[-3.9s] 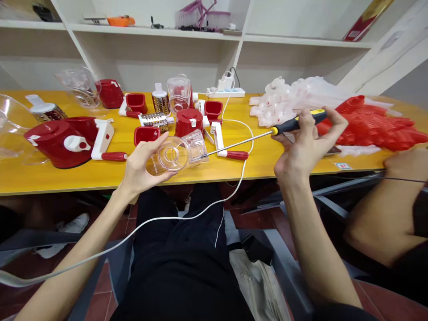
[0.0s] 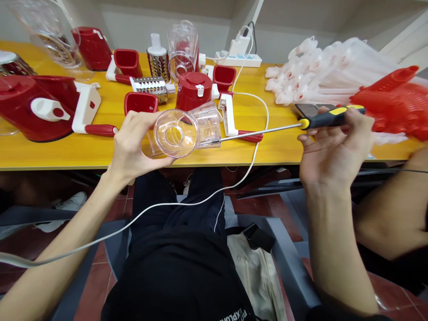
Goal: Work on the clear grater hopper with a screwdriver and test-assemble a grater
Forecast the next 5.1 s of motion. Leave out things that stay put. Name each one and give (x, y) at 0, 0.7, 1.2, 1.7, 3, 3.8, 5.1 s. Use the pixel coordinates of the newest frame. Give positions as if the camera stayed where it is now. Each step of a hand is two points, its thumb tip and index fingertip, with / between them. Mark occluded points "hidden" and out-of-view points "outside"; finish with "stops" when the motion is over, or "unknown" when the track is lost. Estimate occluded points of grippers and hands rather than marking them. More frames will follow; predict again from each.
clear plastic grater hopper: (184, 131) (184, 131) (183, 132) (184, 131) (184, 131) (184, 131) (185, 140)
black and yellow screwdriver: (303, 124) (302, 126) (310, 121) hidden hidden (307, 125) (321, 117)
right hand: (354, 108)/(334, 108) (342, 111)/(336, 109) (369, 108)/(370, 91) unknown

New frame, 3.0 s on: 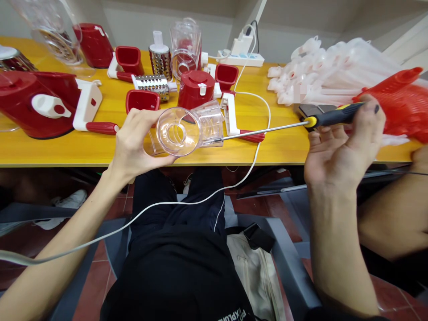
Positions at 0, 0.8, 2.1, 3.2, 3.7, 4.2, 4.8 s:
black and yellow screwdriver: hidden (310, 125) (325, 117) (334, 110) (322, 117) (309, 130) (318, 125)
left hand: (177, 152)/(177, 113) (177, 152)/(177, 113) (178, 155)/(177, 115) (177, 154)/(175, 114) (191, 158)/(188, 115) (187, 153)/(178, 111) (188, 154)/(177, 112)

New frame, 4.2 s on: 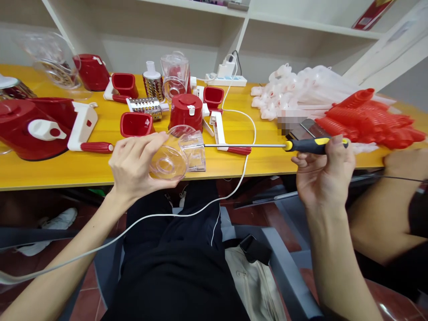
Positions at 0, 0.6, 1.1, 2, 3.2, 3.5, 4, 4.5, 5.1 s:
clear plastic grater hopper: (177, 154) (177, 154) (177, 153) (173, 146) (190, 118) (185, 119) stops
black and yellow screwdriver: (287, 145) (293, 142) (293, 145) (297, 134) (225, 20) (183, 26) (121, 33) (97, 27) outside
left hand: (179, 170)/(169, 134) (180, 171)/(168, 135) (181, 173)/(169, 137) (183, 168)/(164, 129) (192, 144)/(176, 121) (191, 149)/(173, 123) (188, 154)/(169, 125) (166, 155)/(145, 126) (147, 135)/(109, 101)
right hand: (348, 133)/(322, 143) (350, 143)/(345, 128) (360, 137)/(329, 142) (363, 126)/(327, 124) outside outside outside unknown

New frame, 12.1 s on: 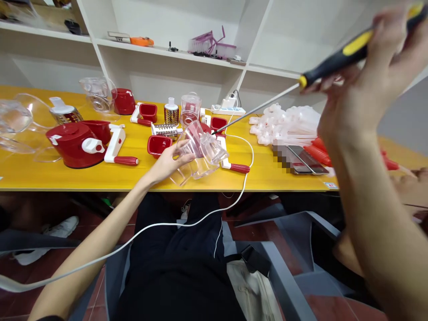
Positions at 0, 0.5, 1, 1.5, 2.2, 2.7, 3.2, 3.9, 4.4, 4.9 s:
clear plastic grater hopper: (197, 152) (192, 164) stops
left hand: (197, 157)/(193, 141) (193, 171)/(188, 144) stops

